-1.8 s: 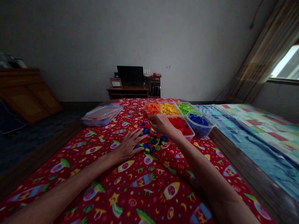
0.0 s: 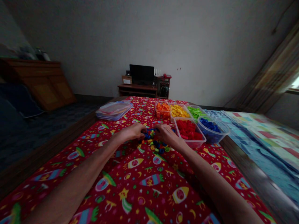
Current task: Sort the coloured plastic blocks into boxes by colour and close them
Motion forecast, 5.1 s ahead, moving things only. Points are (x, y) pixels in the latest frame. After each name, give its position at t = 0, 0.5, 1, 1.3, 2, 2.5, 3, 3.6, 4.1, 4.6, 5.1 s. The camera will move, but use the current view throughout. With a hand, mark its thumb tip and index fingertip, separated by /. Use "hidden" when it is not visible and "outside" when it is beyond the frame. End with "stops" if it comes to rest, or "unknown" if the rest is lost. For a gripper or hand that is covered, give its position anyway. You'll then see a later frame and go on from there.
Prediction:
bunch of blue blocks: hidden (151, 130) (159, 128) (197, 110) hidden hidden hidden hidden hidden hidden hidden
bunch of blue blocks: hidden hidden hidden hidden hidden (144, 134) (146, 132) (154, 128) (158, 130) stops
left hand: (143, 136)/(145, 137) (151, 132)/(155, 130) (148, 120)/(153, 117) (142, 131)/(145, 132) (145, 139)/(146, 135) (143, 138)/(144, 135) (144, 134)/(148, 134) (155, 128)/(159, 116) (133, 131)/(138, 128) (134, 127)/(137, 125) (143, 121)/(145, 122)
right hand: (157, 132)/(155, 133) (153, 122)/(148, 129) (155, 121)/(156, 124) (194, 112)/(191, 110) (168, 123)/(163, 124) (152, 141)/(150, 142) (157, 132)/(154, 131) (153, 123)/(154, 127) (153, 126)/(155, 129) (152, 127)/(154, 129) (155, 128)/(154, 127)

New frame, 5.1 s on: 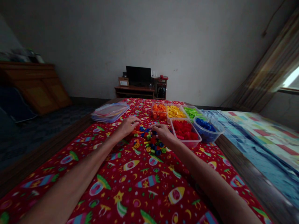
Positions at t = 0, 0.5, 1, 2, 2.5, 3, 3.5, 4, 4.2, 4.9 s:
bunch of blue blocks: (154, 132) (154, 132) (155, 128) (199, 122) (201, 122) (203, 122) hidden hidden hidden hidden
left hand: (140, 123)/(142, 124) (142, 131)/(143, 131) (155, 127)/(157, 121) (150, 125)/(153, 125) (149, 127)/(152, 126) (149, 127)/(151, 128) (133, 137)/(137, 131) (143, 131)/(148, 130) (143, 130)/(146, 130) (149, 136)/(150, 134)
right hand: (151, 129)/(150, 129) (150, 129)/(149, 129) (150, 123)/(151, 127) (200, 120)/(198, 121) (203, 120)/(199, 118) (207, 121)/(201, 120) (174, 122)/(167, 120) (163, 132)/(155, 129) (166, 131)/(163, 134) (160, 131)/(159, 131)

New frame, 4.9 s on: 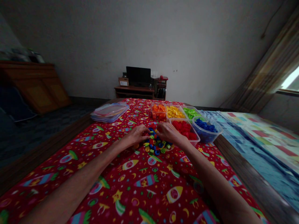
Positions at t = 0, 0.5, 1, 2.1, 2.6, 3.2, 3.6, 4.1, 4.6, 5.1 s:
bunch of red blocks: hidden hidden (154, 132) (172, 119) (182, 118) hidden hidden hidden hidden hidden
red plastic block: hidden hidden hidden hidden hidden hidden hidden (152, 123) (152, 123) (181, 115)
left hand: (148, 136)/(149, 134) (134, 136)/(138, 135) (140, 130)/(138, 132) (157, 136)/(158, 129) (156, 154)/(159, 152) (134, 128)/(135, 126) (138, 131)/(139, 127) (138, 126)/(138, 126) (136, 123)/(137, 127) (136, 123)/(137, 127)
right hand: (159, 131)/(158, 131) (149, 141)/(151, 140) (152, 133)/(151, 138) (170, 120)/(169, 119) (181, 118)/(177, 116) (179, 122)/(174, 123) (164, 126)/(160, 128) (155, 125)/(151, 123) (153, 124)/(150, 124) (181, 116)/(176, 115)

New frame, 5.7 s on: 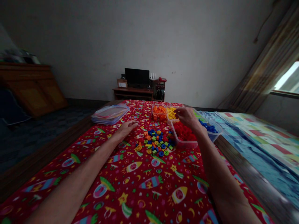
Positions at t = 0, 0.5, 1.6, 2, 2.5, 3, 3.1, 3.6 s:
bunch of orange blocks: hidden (146, 137) (147, 136) (144, 132) (148, 132) (148, 133) (148, 133) (149, 131)
left hand: (139, 124)/(139, 124) (142, 141)/(143, 140) (147, 138)/(150, 135) (149, 132)/(148, 129) (149, 126)/(148, 125) (151, 127)/(148, 128) (151, 127)/(149, 128) (151, 129)/(151, 130)
right hand: (178, 115)/(173, 114) (166, 126)/(162, 130) (158, 135)/(155, 134) (159, 138)/(156, 139) (151, 131)/(146, 125) (150, 133)/(145, 130) (150, 132)/(146, 129) (151, 135)/(147, 130)

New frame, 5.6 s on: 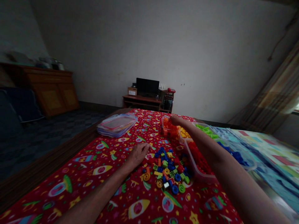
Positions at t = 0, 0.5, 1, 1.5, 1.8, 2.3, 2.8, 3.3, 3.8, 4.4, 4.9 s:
red plastic block: hidden hidden hidden hidden hidden hidden (160, 155) (200, 142) hidden hidden hidden
left hand: (150, 145)/(151, 152) (150, 146)/(151, 152) (151, 146)/(152, 152) (152, 148)/(153, 153) (147, 165)/(154, 155) (151, 157)/(151, 154) (167, 156)/(166, 156) (158, 151)/(156, 152) (157, 165)/(161, 163) (162, 167)/(162, 164) (176, 190)/(179, 184)

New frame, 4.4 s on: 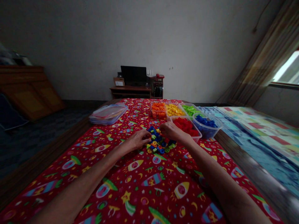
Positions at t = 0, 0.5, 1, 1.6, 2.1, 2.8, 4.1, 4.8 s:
red plastic block: hidden hidden hidden (163, 129) (179, 115) hidden hidden hidden
blue plastic block: hidden hidden hidden hidden hidden (158, 131) (197, 106) hidden
left hand: (151, 139)/(151, 138) (162, 152)/(164, 148) (153, 137)/(153, 141) (145, 134)/(146, 132) (144, 133)/(146, 131) (144, 134)/(145, 133) (145, 137)/(145, 137) (145, 136)/(144, 136)
right hand: (164, 131)/(161, 134) (166, 130)/(167, 133) (161, 136)/(159, 136) (160, 129)/(162, 131) (178, 114)/(176, 115) (159, 132)/(157, 133) (195, 107)/(193, 104) (189, 104)/(187, 109)

